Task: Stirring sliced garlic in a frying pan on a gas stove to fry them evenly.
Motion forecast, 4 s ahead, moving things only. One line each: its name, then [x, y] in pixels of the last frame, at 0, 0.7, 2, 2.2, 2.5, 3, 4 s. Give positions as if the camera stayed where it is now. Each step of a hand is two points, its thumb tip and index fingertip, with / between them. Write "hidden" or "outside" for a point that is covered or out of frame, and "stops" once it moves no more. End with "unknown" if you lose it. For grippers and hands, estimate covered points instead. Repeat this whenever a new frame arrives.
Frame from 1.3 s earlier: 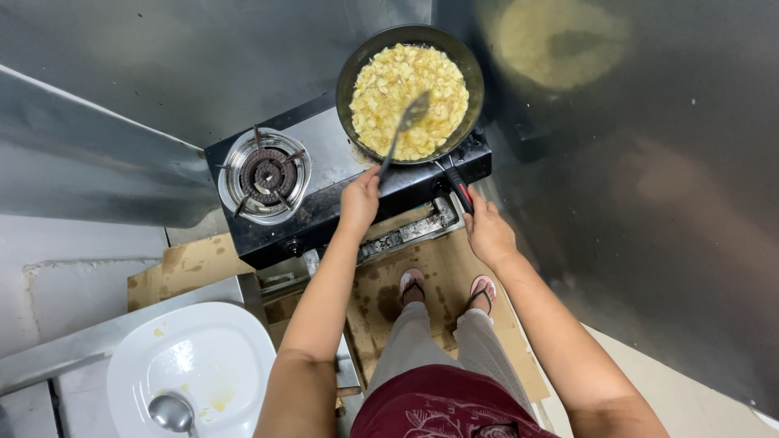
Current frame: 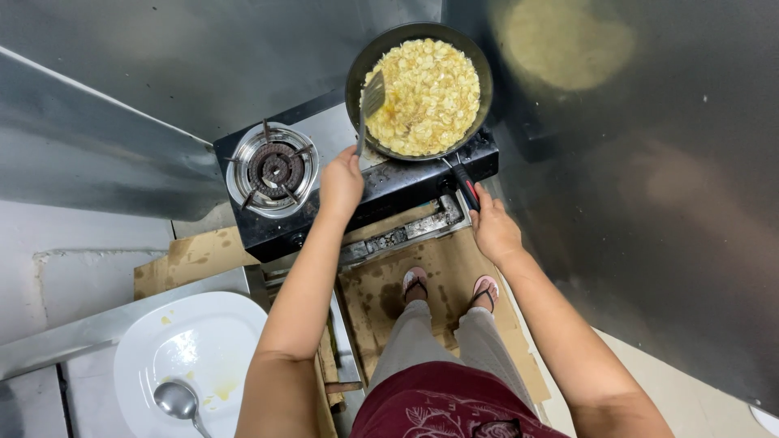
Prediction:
black slotted spatula: [364, 116] [401, 134] [349, 98] [348, 94] [378, 122] [418, 125] [352, 107]
left hand: [356, 159]/[360, 151] [375, 179]/[379, 169] [347, 141]/[346, 131] [343, 139]/[343, 130] [354, 155]/[361, 150] [384, 172]/[391, 161] [346, 147]/[348, 139]

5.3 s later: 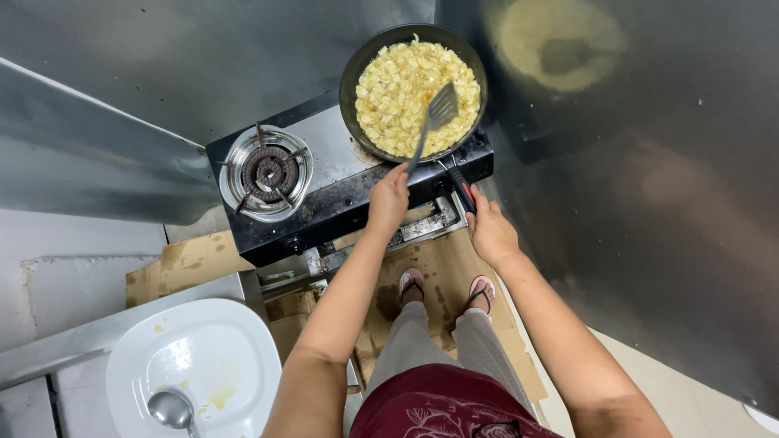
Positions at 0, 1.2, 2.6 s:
black slotted spatula: [426, 128] [383, 160] [387, 132]
left hand: [404, 175]/[408, 163] [358, 196]/[364, 195] [345, 180]/[365, 156]

